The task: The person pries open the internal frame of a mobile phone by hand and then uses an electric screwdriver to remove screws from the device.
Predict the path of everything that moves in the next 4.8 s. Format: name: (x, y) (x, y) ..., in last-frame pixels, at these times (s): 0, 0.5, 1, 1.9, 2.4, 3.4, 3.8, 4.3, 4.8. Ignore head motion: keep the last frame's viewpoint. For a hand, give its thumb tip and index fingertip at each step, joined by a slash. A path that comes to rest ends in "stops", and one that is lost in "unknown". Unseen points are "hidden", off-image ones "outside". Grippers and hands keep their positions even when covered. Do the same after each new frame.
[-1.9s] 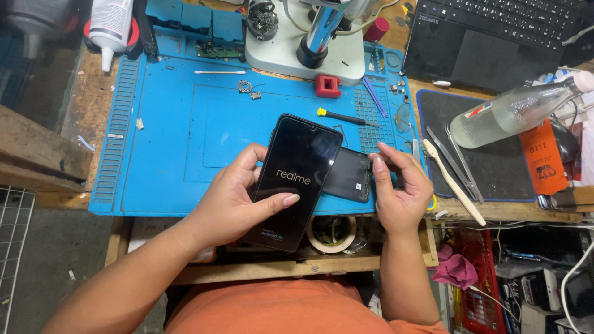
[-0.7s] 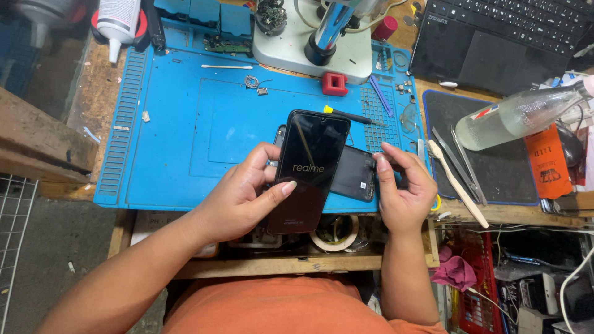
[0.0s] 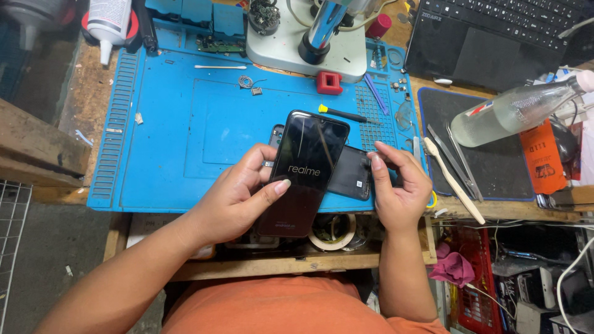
black realme smartphone: (303, 174) (303, 177) (305, 176) (305, 176) (303, 171) (284, 158) (273, 158) (261, 143) (271, 157)
dark phone back cover: (339, 171) (339, 171) (339, 171) (339, 171) (339, 171) (328, 167) (324, 167) (314, 177) (302, 169)
left hand: (283, 185)/(289, 166) (283, 184)/(292, 166) (285, 184)/(293, 166) (285, 184)/(293, 166) (281, 177)/(288, 162) (256, 158)/(270, 147) (251, 150)/(265, 138) (251, 150)/(248, 126) (264, 160)/(260, 139)
right hand: (376, 159)/(379, 145) (374, 159)/(378, 145) (375, 158)/(378, 144) (389, 159)/(382, 162) (382, 156)/(383, 146) (348, 155)/(351, 141) (344, 159)/(346, 146) (339, 180)/(335, 161) (302, 191)/(311, 154)

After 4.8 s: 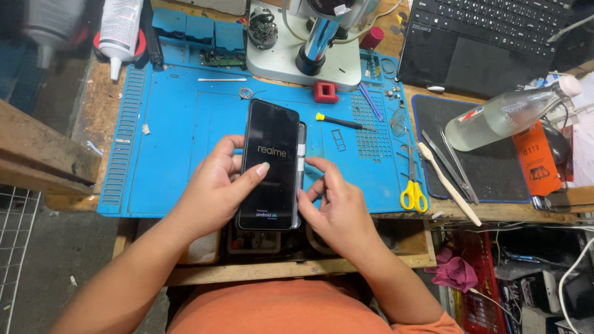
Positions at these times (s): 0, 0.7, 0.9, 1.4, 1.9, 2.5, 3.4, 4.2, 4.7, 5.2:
black realme smartphone: (270, 164) (278, 163) (281, 164) (281, 166) (282, 166) (281, 164) (284, 154) (303, 157) (304, 149) (302, 143)
dark phone back cover: (300, 174) (266, 140) stops
left hand: (263, 168)/(260, 148) (272, 160)/(265, 134) (275, 161)/(272, 125) (276, 162)/(275, 128) (275, 160)/(267, 129) (273, 160)/(261, 126) (261, 172)/(250, 119) (279, 197)/(288, 157) (277, 200)/(286, 147) (276, 197)/(283, 144)
right hand: (300, 196)/(307, 161) (308, 198)/(307, 170) (304, 200)/(303, 167) (304, 201)/(303, 167) (304, 201)/(302, 168) (311, 196)/(308, 167) (294, 200)/(291, 163) (313, 187)/(309, 165) (316, 183)/(312, 154) (311, 193)/(309, 159)

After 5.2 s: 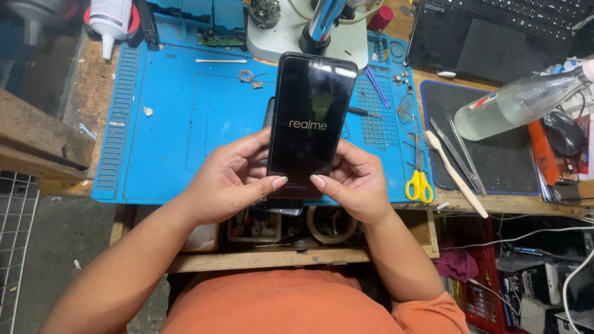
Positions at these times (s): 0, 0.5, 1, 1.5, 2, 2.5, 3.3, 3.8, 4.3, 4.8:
black realme smartphone: (308, 127) (310, 130) (313, 134) (308, 128) (311, 136) (314, 138) (320, 152) (319, 150) (320, 153) (302, 121)
left hand: (279, 183)/(287, 127) (279, 185)/(289, 129) (280, 187)/(291, 132) (278, 183)/(286, 128) (280, 184)/(291, 133) (280, 186)/(292, 133) (281, 194)/(299, 143) (281, 191)/(299, 142) (282, 194)/(299, 143) (274, 178)/(281, 121)
right hand: (316, 180)/(315, 145) (318, 179)/(316, 146) (351, 156)/(332, 164) (339, 158)/(346, 129) (314, 175)/(320, 152) (316, 172)/(328, 136) (363, 113)/(366, 99) (358, 110)/(362, 98) (321, 95)/(368, 104) (387, 93)/(397, 48)

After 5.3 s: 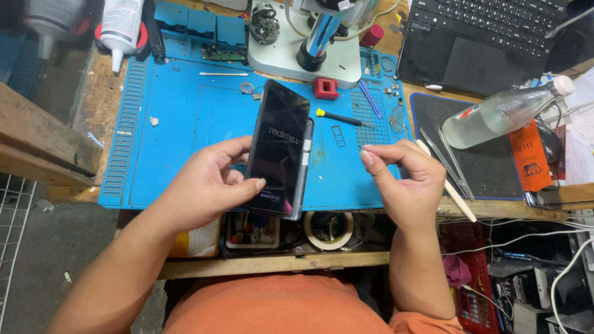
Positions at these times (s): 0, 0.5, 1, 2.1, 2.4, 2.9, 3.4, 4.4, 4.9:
black realme smartphone: (278, 148) (286, 160) (287, 160) (290, 161) (295, 163) (298, 166) (299, 171) (300, 127) (300, 128)
dark phone back cover: (303, 169) (303, 169) (303, 169) (266, 146) hidden hidden hidden hidden hidden
left hand: (262, 185)/(277, 144) (277, 192)/(287, 154) (276, 170)/(266, 138) (273, 186)/(273, 148) (276, 186)/(281, 153) (277, 188)/(286, 150) (283, 187)/(292, 151) (269, 163)/(278, 138) (270, 166)/(277, 141)
right hand: (365, 155)/(369, 148) (332, 174)/(333, 151) (312, 187)/(316, 154) (309, 189)/(326, 144) (322, 158)/(324, 125) (329, 129)/(325, 118) (307, 127)/(302, 118) (308, 172)/(301, 156) (307, 168)/(302, 153)

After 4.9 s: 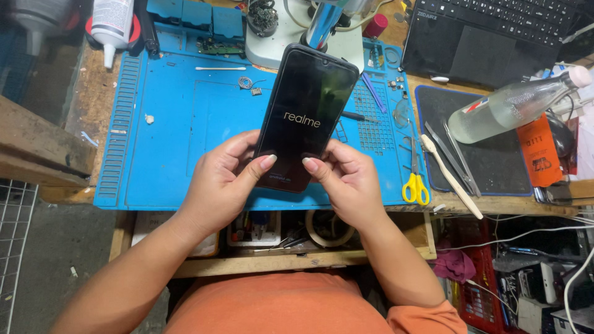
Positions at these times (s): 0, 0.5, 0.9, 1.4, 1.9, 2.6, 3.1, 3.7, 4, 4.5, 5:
black realme smartphone: (301, 121) (301, 111) (299, 112) (299, 121) (288, 130) (306, 148) (308, 153) (311, 157) (310, 165) (306, 155) (294, 170)
left hand: (270, 160)/(277, 135) (279, 180)/(277, 128) (277, 184)/(273, 129) (270, 190)/(275, 124) (285, 189)/(281, 133) (294, 222)/(288, 134) (292, 224)/(286, 138) (285, 225)/(289, 143) (280, 231)/(292, 152) (273, 205)/(274, 125) (277, 198)/(282, 138)
right hand: (309, 163)/(303, 147) (301, 183)/(298, 170) (298, 187)/(297, 179) (294, 204)/(293, 188) (281, 217)/(288, 193) (324, 184)/(316, 185) (315, 184)/(304, 182) (301, 205)/(286, 200) (334, 192)/(345, 158) (340, 195)/(343, 150) (331, 177)/(334, 160)

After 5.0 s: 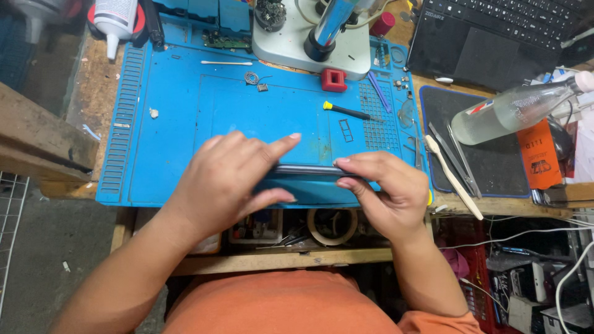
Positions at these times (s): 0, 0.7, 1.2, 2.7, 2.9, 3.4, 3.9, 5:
left hand: (285, 199)/(294, 137) (296, 184)/(299, 172) (279, 178)/(287, 158) (275, 208)/(279, 119) (285, 197)/(281, 126) (283, 201)/(282, 136) (285, 208)/(285, 135) (282, 207)/(281, 136)
right hand: (342, 179)/(345, 162) (334, 181)/(324, 171) (351, 176)/(357, 158) (358, 167)/(363, 137) (362, 164)/(368, 134) (381, 181)/(388, 175) (371, 171)/(380, 174) (361, 171)/(366, 174)

